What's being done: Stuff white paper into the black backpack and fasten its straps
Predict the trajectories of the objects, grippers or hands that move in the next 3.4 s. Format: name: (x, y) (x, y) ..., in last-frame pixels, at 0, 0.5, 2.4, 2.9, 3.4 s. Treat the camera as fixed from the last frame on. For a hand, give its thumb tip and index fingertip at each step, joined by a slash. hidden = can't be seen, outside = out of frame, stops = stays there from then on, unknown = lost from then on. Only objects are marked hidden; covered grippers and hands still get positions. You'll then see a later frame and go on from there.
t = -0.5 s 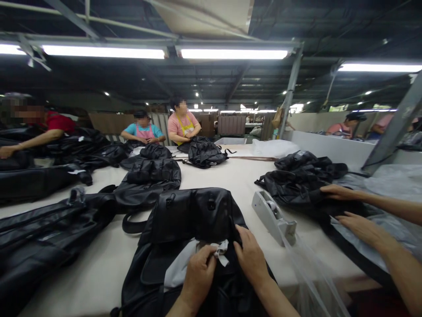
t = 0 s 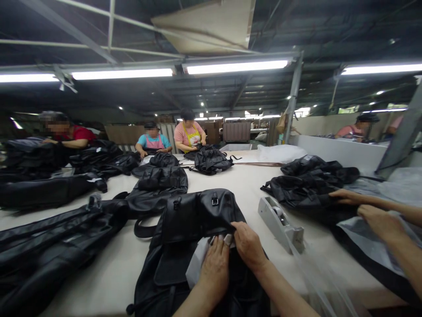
black backpack: (196, 251) (203, 247) (205, 248) (204, 255) (207, 252)
white stuffing paper: (201, 257) (206, 246) (222, 250) (224, 251) hidden
left hand: (218, 257)/(228, 238) (228, 232)/(234, 234) (233, 267)/(243, 255) (220, 261)/(225, 264) (241, 244)/(246, 233)
right hand: (237, 231)/(230, 225) (241, 227)/(234, 221) (249, 230)/(239, 222) (245, 242)/(237, 232) (241, 247)/(235, 245)

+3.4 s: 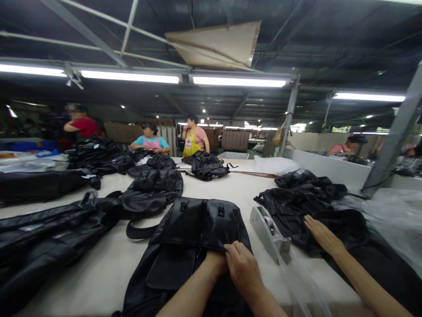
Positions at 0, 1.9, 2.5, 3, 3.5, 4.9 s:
black backpack: (196, 257) (205, 281) (206, 271) (208, 290) (200, 283) (203, 260)
left hand: (231, 251)/(236, 241) (143, 300)/(147, 281) (146, 312)/(153, 304) outside (137, 305)/(143, 295) (174, 234)/(172, 245)
right hand: (230, 253)/(224, 251) outside/(169, 313) (174, 292)/(164, 287) outside outside (179, 254)/(175, 259)

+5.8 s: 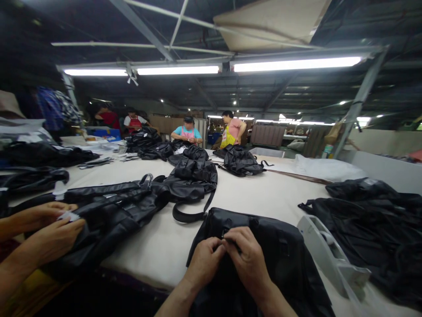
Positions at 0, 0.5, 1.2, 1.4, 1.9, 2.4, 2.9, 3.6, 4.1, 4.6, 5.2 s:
black backpack: (254, 266) (257, 265) (256, 265) (256, 265) (255, 262) (254, 264) (255, 267) (253, 266) (253, 267) (253, 267) (254, 276)
left hand: (226, 245)/(226, 254) (228, 232)/(224, 248) (227, 233)/(223, 246) (225, 232)/(222, 246) (226, 242)/(226, 250) (225, 244)/(227, 251) (225, 247)/(228, 252) (222, 255)/(226, 257) (224, 250)/(226, 255) (223, 252)/(225, 259) (227, 245)/(223, 256)
right hand: (226, 239)/(223, 239) (232, 269)/(226, 260) (234, 259)/(227, 253) (234, 228)/(230, 224) (234, 235)/(237, 249) (229, 238)/(233, 252) (232, 234)/(234, 244) (228, 254)/(227, 250) (230, 240)/(233, 234) (230, 247)/(229, 245) (233, 235)/(231, 231)

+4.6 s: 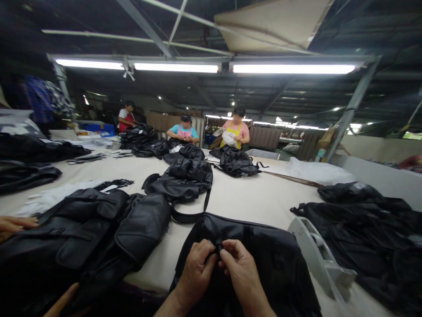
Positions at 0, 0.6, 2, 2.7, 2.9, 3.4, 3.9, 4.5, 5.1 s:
black backpack: (244, 269) (244, 277) (253, 298) (264, 307) (264, 304) (264, 297) (258, 295) (257, 295) (261, 299)
left hand: (214, 253)/(216, 260) (218, 245)/(214, 257) (281, 303)/(287, 309) (291, 289)/(284, 282) (301, 288)/(295, 302) (295, 277)/(295, 297) (294, 277)/(292, 293) (291, 314)/(288, 312) (293, 296)/(296, 304)
right hand: (221, 248)/(221, 246) (225, 235)/(224, 231) outside outside outside (303, 314)/(287, 315) (302, 310)/(285, 298) (296, 277)/(293, 269) (292, 268)/(289, 255)

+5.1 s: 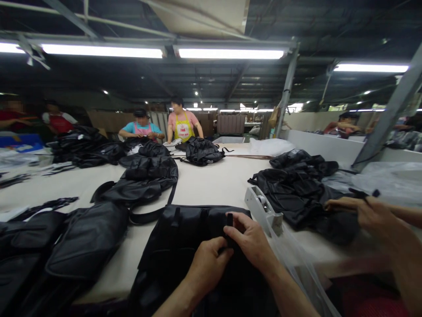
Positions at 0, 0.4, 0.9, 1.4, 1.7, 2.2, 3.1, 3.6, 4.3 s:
left hand: (230, 250)/(233, 254) (229, 246)/(233, 250) (233, 237)/(232, 241) (232, 233)/(231, 239) (231, 233)/(230, 240) (235, 238)/(233, 242) (228, 241)/(231, 248) (228, 242)/(231, 248) (226, 243)/(228, 249)
right hand: (226, 229)/(225, 219) (247, 275)/(234, 263) (251, 278)/(236, 268) (248, 268)/(234, 259) (248, 270)/(234, 259) (236, 223)/(235, 226) (232, 242)/(237, 252) (233, 231)/(236, 244) (233, 229)/(233, 225)

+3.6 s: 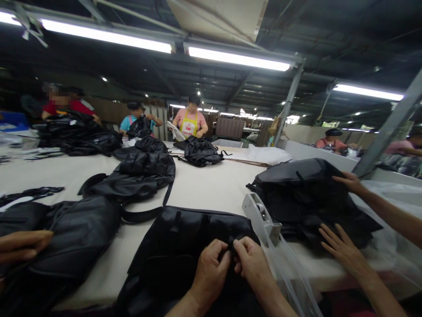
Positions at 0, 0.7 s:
right hand: (234, 240)/(236, 252) (235, 237)/(233, 233)

